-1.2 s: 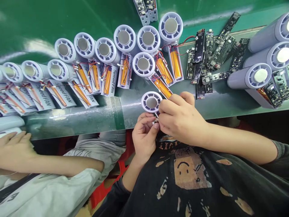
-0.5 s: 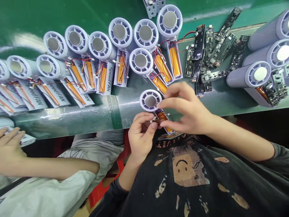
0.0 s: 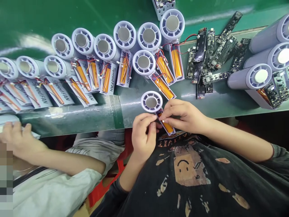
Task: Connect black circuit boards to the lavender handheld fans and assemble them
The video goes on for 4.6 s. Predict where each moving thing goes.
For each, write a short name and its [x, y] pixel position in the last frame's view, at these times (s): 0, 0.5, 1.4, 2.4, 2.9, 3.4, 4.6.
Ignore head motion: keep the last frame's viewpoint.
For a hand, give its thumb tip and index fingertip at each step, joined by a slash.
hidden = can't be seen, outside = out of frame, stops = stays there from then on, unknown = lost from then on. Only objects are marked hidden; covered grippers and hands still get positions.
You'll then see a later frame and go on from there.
black circuit board: [157, 122] [157, 123] [155, 120] [156, 121] [157, 122] [168, 126] [167, 119]
right hand: [164, 120]/[161, 122] [163, 119]/[161, 123] [160, 118]/[158, 120] [160, 118]/[163, 122] [160, 116]/[163, 120] [166, 135]/[168, 137] [166, 121]/[167, 127]

